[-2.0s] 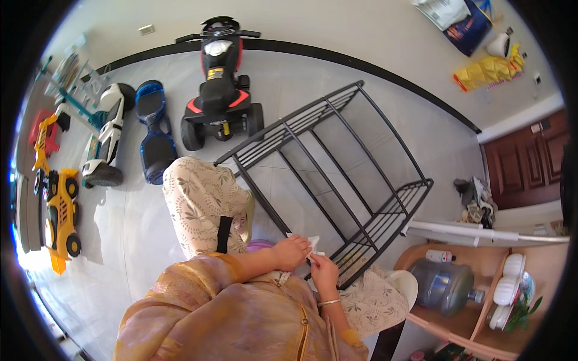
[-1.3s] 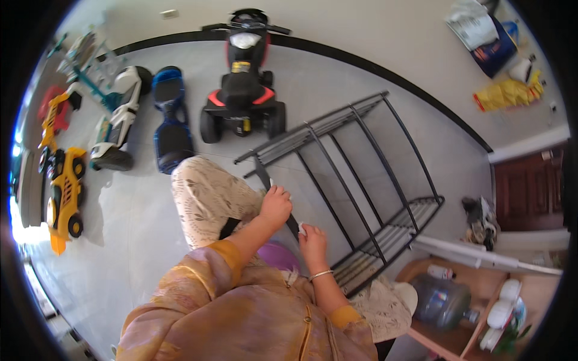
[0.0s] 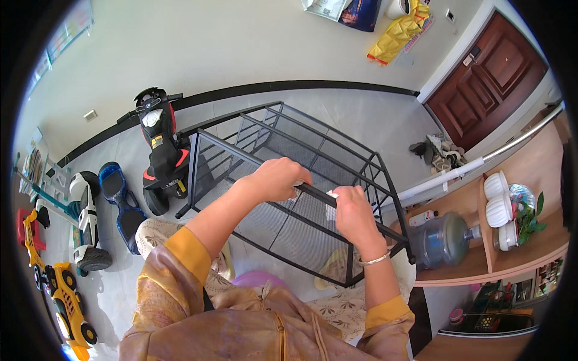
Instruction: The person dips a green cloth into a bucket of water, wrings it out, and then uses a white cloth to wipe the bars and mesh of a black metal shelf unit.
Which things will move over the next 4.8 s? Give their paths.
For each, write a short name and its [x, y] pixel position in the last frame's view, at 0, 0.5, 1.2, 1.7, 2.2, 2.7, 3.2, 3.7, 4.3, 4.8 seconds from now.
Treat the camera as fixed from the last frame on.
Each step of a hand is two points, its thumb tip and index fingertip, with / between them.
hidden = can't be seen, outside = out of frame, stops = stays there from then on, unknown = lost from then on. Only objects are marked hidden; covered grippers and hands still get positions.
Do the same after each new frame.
black metal shelf unit: [294, 185] [301, 185] [314, 186] [317, 164] [328, 156] [331, 169] [332, 160] stops
white wipe cloth: [296, 190] [314, 160] [357, 101] [316, 195] [337, 153] [333, 133] [344, 119] [293, 99] [372, 131] [338, 104]
white wipe cloth, crumpled: [331, 204] [355, 174] [395, 126] [400, 110] [409, 126] [410, 136] [396, 137] [376, 150] [387, 140] [421, 148]
left hand: [290, 197]/[302, 185] [311, 165]/[329, 148] [343, 106]/[348, 98] [293, 241]/[315, 207] [300, 188]/[333, 167] [286, 163]/[326, 147] [329, 179]/[337, 134] [308, 170]/[288, 114] [358, 200]/[358, 141] [339, 155]/[330, 118]
right hand: [338, 202]/[335, 195] [364, 168]/[361, 163] [405, 123]/[404, 122] [408, 113]/[409, 110] [418, 137]/[417, 132] [420, 146]/[418, 139] [389, 153]/[388, 151] [382, 171]/[379, 165] [386, 152]/[388, 147] [419, 158]/[423, 154]

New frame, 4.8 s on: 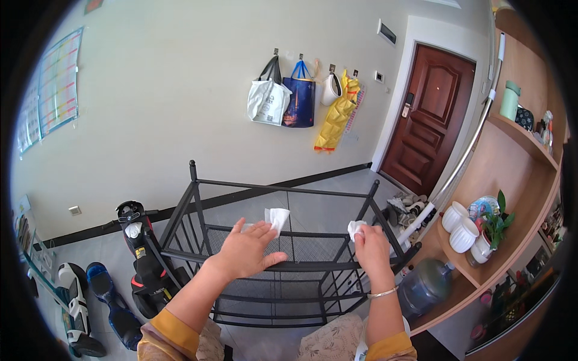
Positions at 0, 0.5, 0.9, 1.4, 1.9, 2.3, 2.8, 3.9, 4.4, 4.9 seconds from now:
white wipe cloth: [275, 220] [307, 218] [296, 195] [303, 197] [302, 203] [289, 203] [279, 208] [258, 223] [269, 233] [267, 230]
white wipe cloth, crumpled: [356, 229] [319, 242] [331, 256] [353, 208] [307, 219] [320, 209] [316, 219] [316, 214] [317, 218] [311, 241]
left hand: [283, 259]/[273, 232] [301, 247]/[301, 227] [302, 231]/[294, 202] [304, 232]/[296, 205] [287, 224]/[297, 206] [278, 186]/[285, 190] [274, 180]/[281, 189] [278, 195]/[283, 195] [280, 224]/[285, 217] [275, 202]/[271, 201]
right hand: [355, 238]/[359, 233] [314, 257]/[314, 247] [343, 264]/[341, 255] [353, 215]/[354, 212] [314, 211]/[303, 208] [325, 194]/[312, 193] [315, 203]/[309, 200] [335, 186]/[328, 183] [332, 184]/[323, 183] [308, 219]/[312, 211]

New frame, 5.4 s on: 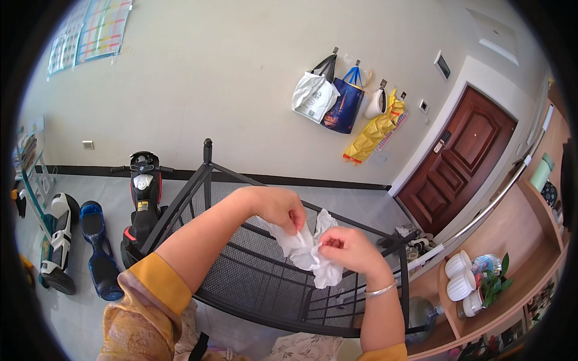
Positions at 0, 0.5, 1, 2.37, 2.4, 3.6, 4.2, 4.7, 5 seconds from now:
white wipe cloth: [291, 239] [310, 206] [294, 249] [272, 209] [278, 214] [311, 229] [319, 249] [305, 245] [310, 269]
white wipe cloth, crumpled: [325, 253] [359, 238] [339, 251] [315, 242] [313, 244] [375, 255] [350, 275] [385, 301] [345, 287]
left hand: [291, 233]/[295, 229] [316, 171]/[328, 169] [310, 220]/[313, 217] [288, 228]/[292, 202] [291, 233]/[296, 208] [327, 252]/[329, 223] [329, 275]/[339, 247] [318, 269]/[324, 239] [317, 306]/[330, 273]
right hand: [323, 250]/[324, 247] [401, 212]/[390, 206] [342, 226]/[340, 222] [308, 230]/[308, 223] [305, 232]/[305, 226] [379, 250]/[378, 248] [349, 271]/[348, 264] [383, 298]/[384, 293] [340, 291]/[341, 287]

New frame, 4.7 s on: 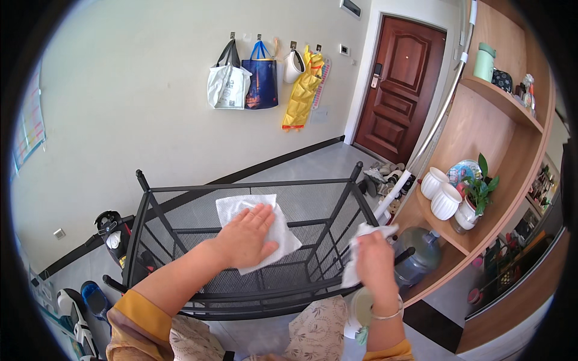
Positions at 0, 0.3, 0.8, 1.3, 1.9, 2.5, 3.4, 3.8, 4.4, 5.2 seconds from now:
white wipe cloth: [256, 229] [267, 251] [185, 263] [154, 277] [202, 259] [177, 251] [206, 235] [244, 239] [188, 264] [232, 245]
white wipe cloth, crumpled: [363, 251] [309, 254] [312, 261] [278, 259] [240, 241] [340, 235] [336, 220] [283, 230] [361, 242] [294, 242]
left hand: [278, 247]/[273, 216] [290, 283]/[289, 246] [208, 279]/[194, 244] [181, 290]/[155, 259] [246, 292]/[227, 256] [219, 280]/[188, 238] [237, 270]/[211, 226] [290, 291]/[269, 239] [223, 298]/[193, 250] [263, 280]/[238, 235]
right hand: [359, 249]/[359, 244] [307, 260]/[305, 256] [311, 261]/[309, 257] [283, 265]/[280, 259] [242, 261]/[238, 257] [334, 234]/[335, 236] [327, 232]/[327, 230] [280, 249]/[281, 250] [359, 253]/[358, 251] [301, 243]/[301, 241]

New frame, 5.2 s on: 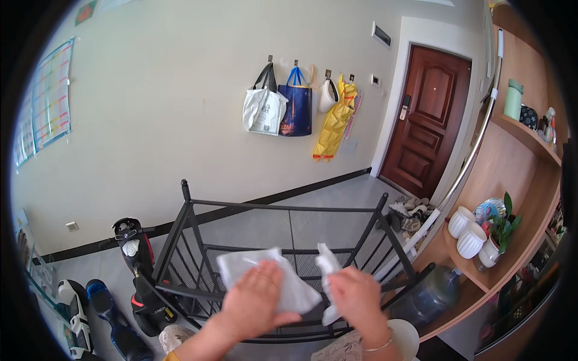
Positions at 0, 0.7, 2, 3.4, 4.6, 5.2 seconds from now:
white wipe cloth: [267, 280] [277, 277] [290, 308] [281, 312] [292, 314] [293, 314]
white wipe cloth, crumpled: [330, 280] [335, 257] [356, 292] [303, 320] [401, 276] [378, 280]
left hand: [296, 316]/[274, 270] [319, 316]/[303, 274] [300, 327]/[310, 302] [299, 334]/[303, 307] [303, 339]/[308, 309] [308, 333]/[311, 301]
right hand: [338, 281]/[337, 280] [316, 279]/[313, 277] [373, 279]/[370, 274] [308, 317]/[314, 307] [387, 298]/[386, 280] [367, 295]/[370, 279]

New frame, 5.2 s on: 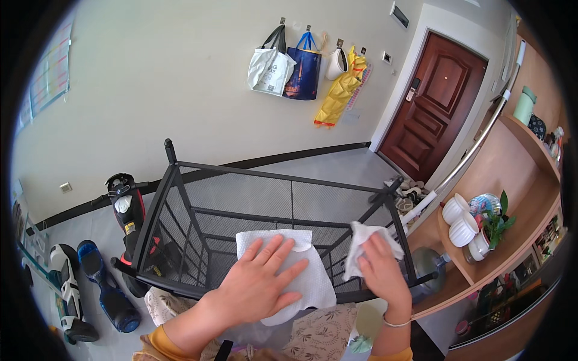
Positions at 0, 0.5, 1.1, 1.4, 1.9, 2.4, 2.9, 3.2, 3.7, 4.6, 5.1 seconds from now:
white wipe cloth: [284, 273] [255, 242] [220, 224] [239, 240] [227, 245] [251, 243] [190, 204] [237, 221] [313, 340] [261, 277] [267, 281]
white wipe cloth, crumpled: [370, 248] [334, 239] [373, 232] [383, 226] [381, 236] [326, 222] [370, 206] [344, 206] [328, 243] [296, 278] [325, 277]
left hand: [298, 295]/[303, 261] [260, 253]/[257, 220] [228, 260]/[224, 208] [244, 271]/[241, 226] [218, 272]/[233, 229] [265, 276]/[256, 230] [213, 219]/[187, 192] [255, 239]/[237, 207] [293, 347]/[316, 326] [281, 311]/[280, 283] [273, 304]/[278, 282]
right hand: [358, 262]/[362, 245] [336, 249]/[332, 231] [376, 236]/[375, 225] [386, 232]/[383, 222] [384, 243]/[382, 233] [318, 242]/[313, 227] [369, 219]/[367, 207] [339, 228]/[336, 211] [335, 266]/[330, 244] [288, 291]/[288, 282] [331, 280]/[331, 276]

